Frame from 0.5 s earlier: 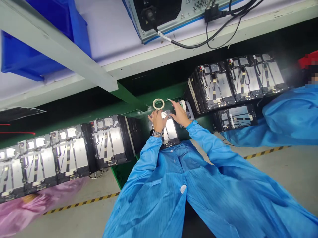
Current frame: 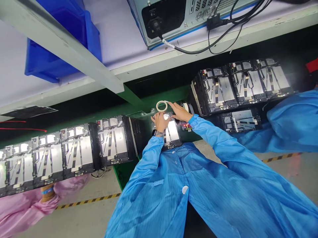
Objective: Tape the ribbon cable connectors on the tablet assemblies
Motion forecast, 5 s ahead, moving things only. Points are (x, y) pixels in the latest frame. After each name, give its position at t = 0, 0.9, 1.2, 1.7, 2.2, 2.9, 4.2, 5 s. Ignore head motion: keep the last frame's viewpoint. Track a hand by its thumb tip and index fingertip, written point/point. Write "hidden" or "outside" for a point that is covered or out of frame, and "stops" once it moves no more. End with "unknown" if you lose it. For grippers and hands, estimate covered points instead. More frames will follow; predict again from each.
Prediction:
small strip of white tape: (166, 102) (165, 106) (166, 104) (166, 104) (176, 100) (174, 104) (151, 115) (152, 114)
left hand: (169, 117)/(165, 113) (169, 118)/(165, 114) (169, 117)/(165, 114) (169, 117)/(165, 114) (169, 117)/(165, 114) (171, 118)/(165, 114) (156, 123)/(154, 120) (157, 122)/(154, 119)
right hand: (173, 116)/(168, 102) (173, 117)/(166, 107) (172, 118)/(166, 106) (170, 119)/(167, 106) (173, 114)/(177, 101) (172, 117)/(174, 105) (159, 120)/(151, 116) (160, 121)/(153, 115)

